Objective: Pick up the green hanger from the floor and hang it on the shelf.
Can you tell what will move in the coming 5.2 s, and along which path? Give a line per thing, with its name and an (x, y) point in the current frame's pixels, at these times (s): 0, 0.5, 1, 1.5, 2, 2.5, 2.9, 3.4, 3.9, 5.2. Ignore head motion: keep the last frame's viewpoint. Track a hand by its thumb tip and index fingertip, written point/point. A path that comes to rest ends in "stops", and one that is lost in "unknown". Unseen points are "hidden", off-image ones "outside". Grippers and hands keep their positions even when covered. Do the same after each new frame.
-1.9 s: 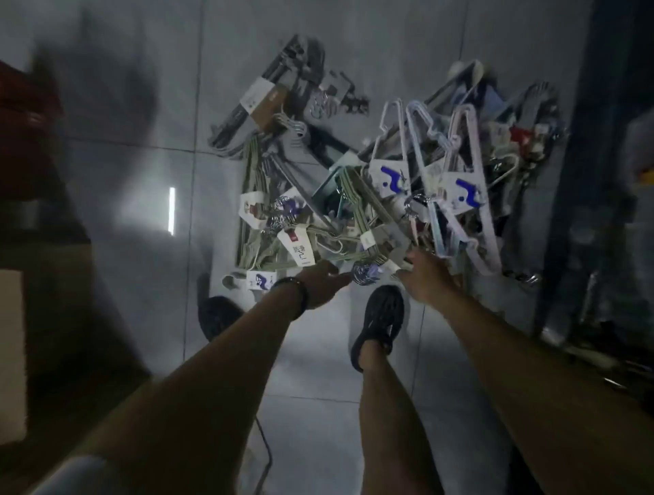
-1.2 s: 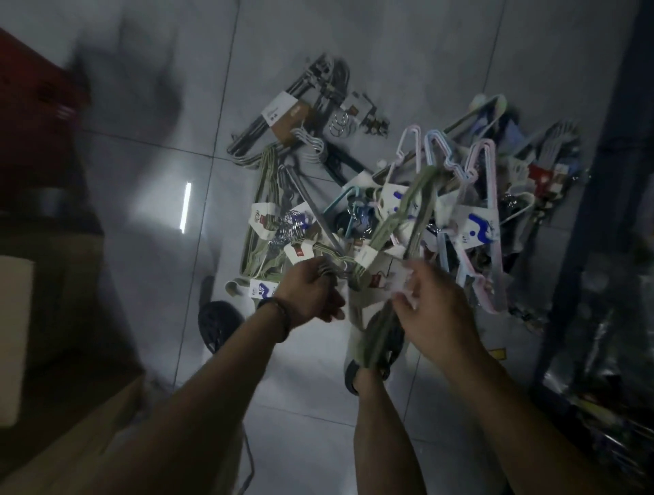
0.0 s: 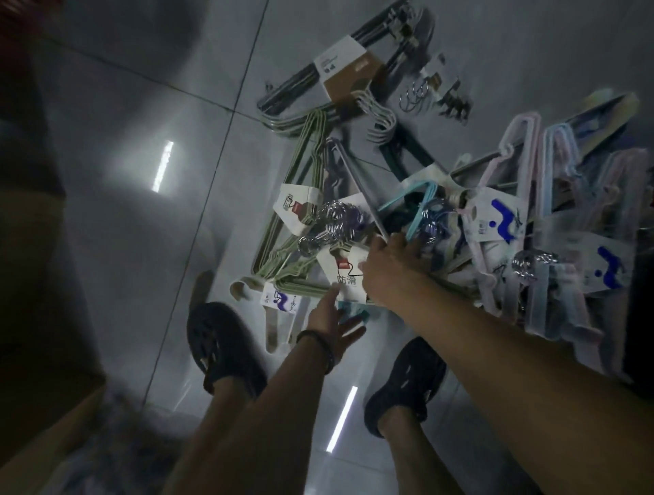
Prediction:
green hanger pack: (345, 274) (344, 285) (373, 347) hidden hidden hidden hidden hidden hidden hidden
green hanger pack: (305, 276) (326, 290) (355, 334) outside hidden hidden hidden hidden hidden hidden
left hand: (344, 286)/(349, 297) (346, 292)/(357, 298) (338, 315)/(370, 311) unknown
right hand: (365, 267)/(383, 241) (333, 268)/(374, 242) (355, 301)/(384, 295) unknown

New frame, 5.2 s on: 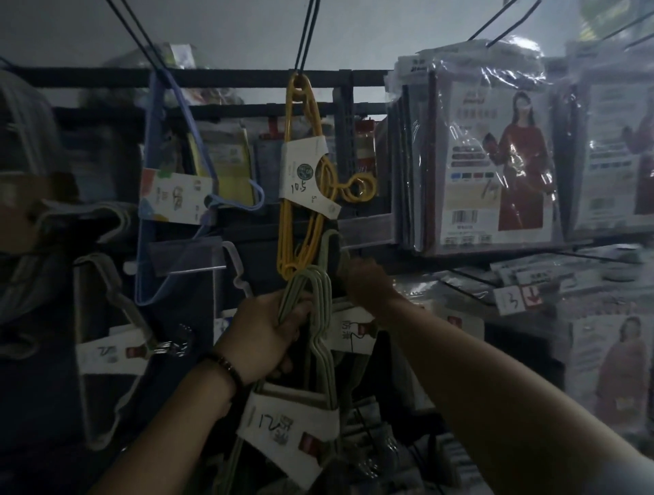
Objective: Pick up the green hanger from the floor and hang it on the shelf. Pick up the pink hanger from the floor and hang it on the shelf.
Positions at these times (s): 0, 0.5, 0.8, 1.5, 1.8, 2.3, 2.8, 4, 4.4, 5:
green hanger pack: (349, 327) (333, 327) (333, 327) (333, 327) (333, 327) hidden hidden hidden hidden hidden
green hanger pack: (289, 413) (315, 390) (348, 382) (354, 349) (368, 357) (359, 341) (339, 320) hidden hidden hidden
left hand: (305, 298)/(314, 310) (312, 281)/(316, 304) (339, 279)/(338, 292) (350, 306)/(333, 250) (362, 316)/(343, 252) (344, 308)/(329, 260) (343, 311)/(327, 260) unknown
right hand: (344, 273)/(353, 276) (350, 277)/(352, 302) (361, 321)/(363, 316) (369, 303)/(376, 296) (388, 295)/(386, 296) (367, 280)/(364, 267) (352, 285)/(345, 275) unknown

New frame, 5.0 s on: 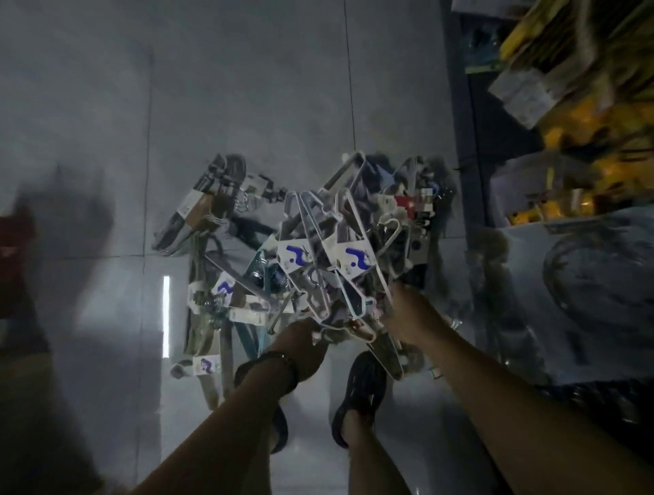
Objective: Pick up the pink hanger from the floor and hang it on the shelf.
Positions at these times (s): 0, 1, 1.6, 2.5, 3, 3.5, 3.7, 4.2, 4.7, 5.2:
pink hanger pack: (355, 260) (287, 251) (291, 257) (277, 240) hidden hidden hidden hidden hidden hidden
pink hanger pack: (296, 255) (279, 253) (288, 260) (279, 247) outside hidden hidden hidden hidden hidden
left hand: (327, 338)/(321, 327) (281, 278)/(296, 293) (306, 287)/(310, 293) (276, 298)/(280, 282) unknown
right hand: (376, 317)/(389, 292) (283, 294)/(307, 272) (311, 289)/(312, 288) (270, 339)/(281, 327) unknown

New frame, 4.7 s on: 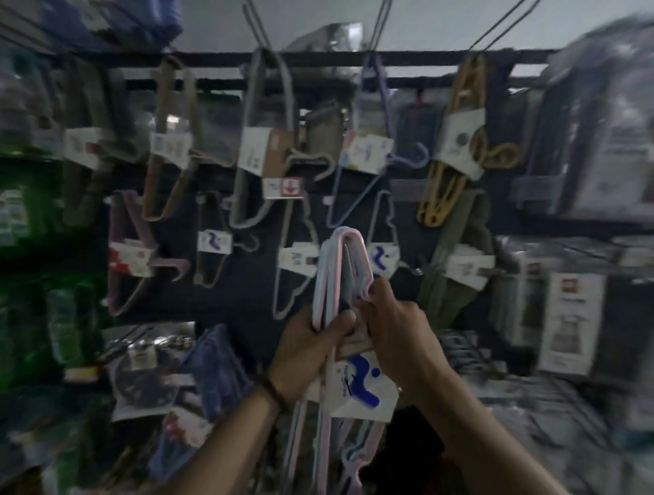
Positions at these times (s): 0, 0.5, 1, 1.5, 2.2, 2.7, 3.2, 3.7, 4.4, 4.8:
pink hanger pack: (358, 380) (467, 347) (407, 299) (401, 286) (381, 264) (388, 251) (388, 251) (388, 251) (388, 251) hidden
pink hanger pack: (327, 378) (359, 319) (336, 299) (350, 295) (356, 295) (388, 289) (401, 281) (392, 268) (387, 267) hidden
left hand: (355, 320)/(350, 322) (368, 258)/(374, 275) (372, 246)/(380, 242) (378, 247)/(383, 251) (360, 239)/(363, 248) (385, 236)/(388, 234) (391, 253)/(389, 222) (381, 252)/(376, 221) (312, 380)/(310, 378) outside
right hand: (359, 309)/(368, 301) (458, 282)/(454, 279) (410, 247)/(410, 244) (412, 244)/(411, 232) (392, 235)/(391, 234) (395, 253)/(400, 244) (415, 253)/(417, 240) (398, 228)/(404, 229) (325, 322)/(330, 322) outside

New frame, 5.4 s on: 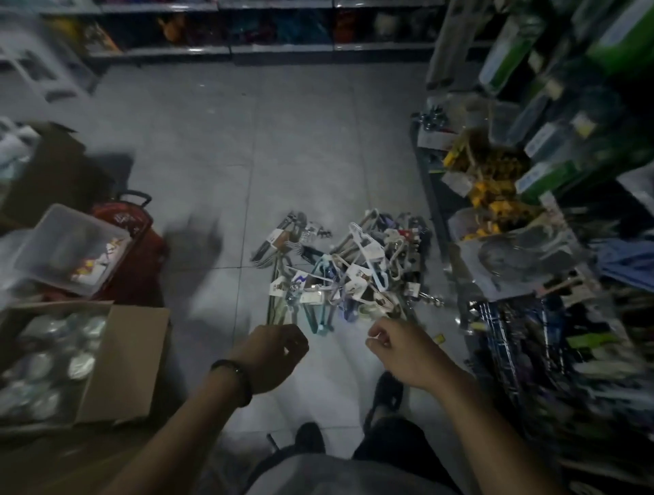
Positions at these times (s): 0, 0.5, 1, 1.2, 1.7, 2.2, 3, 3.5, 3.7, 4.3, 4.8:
pale pink hanger pack: (300, 280) (300, 280) (300, 280) (300, 279) (310, 258) (341, 261) (341, 260) (338, 257) (336, 260) (341, 256) (353, 217)
pink and blue hanger pack: (372, 252) (372, 252) (372, 252) (372, 252) (372, 252) (372, 252) (368, 240) (345, 258) (341, 259) (347, 250) (360, 215)
left hand: (303, 344)/(307, 347) (316, 264)/(320, 269) (308, 280)/(307, 284) (299, 295)/(300, 299) (306, 264)/(316, 276) (351, 272)/(346, 266) (340, 262)/(346, 266) (332, 258)/(339, 266) (342, 265)/(341, 267) (345, 255)/(341, 265) (342, 219)/(340, 209)
right hand: (367, 340)/(369, 338) (359, 252)/(363, 257) (324, 275)/(327, 270) (317, 283)/(323, 276) (323, 264)/(324, 266) (354, 275)/(365, 278) (365, 258)/(370, 257) (335, 282)/(340, 280) (341, 272)/(350, 271) (344, 263)/(346, 266) (364, 216)/(375, 212)

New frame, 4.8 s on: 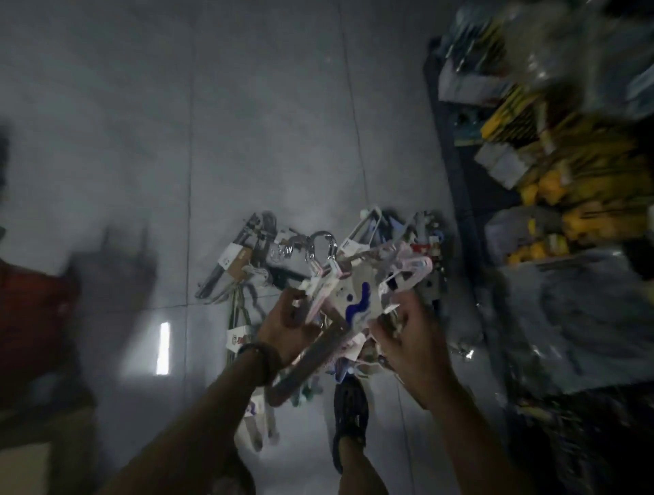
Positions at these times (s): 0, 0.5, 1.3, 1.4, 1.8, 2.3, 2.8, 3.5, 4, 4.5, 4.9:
pink and blue hanger pack: (356, 301) (494, 494) hidden hidden hidden hidden hidden hidden hidden hidden hidden
left hand: (319, 327)/(315, 301) outside/(483, 246) unknown
right hand: (365, 323)/(386, 308) outside/(627, 392) unknown

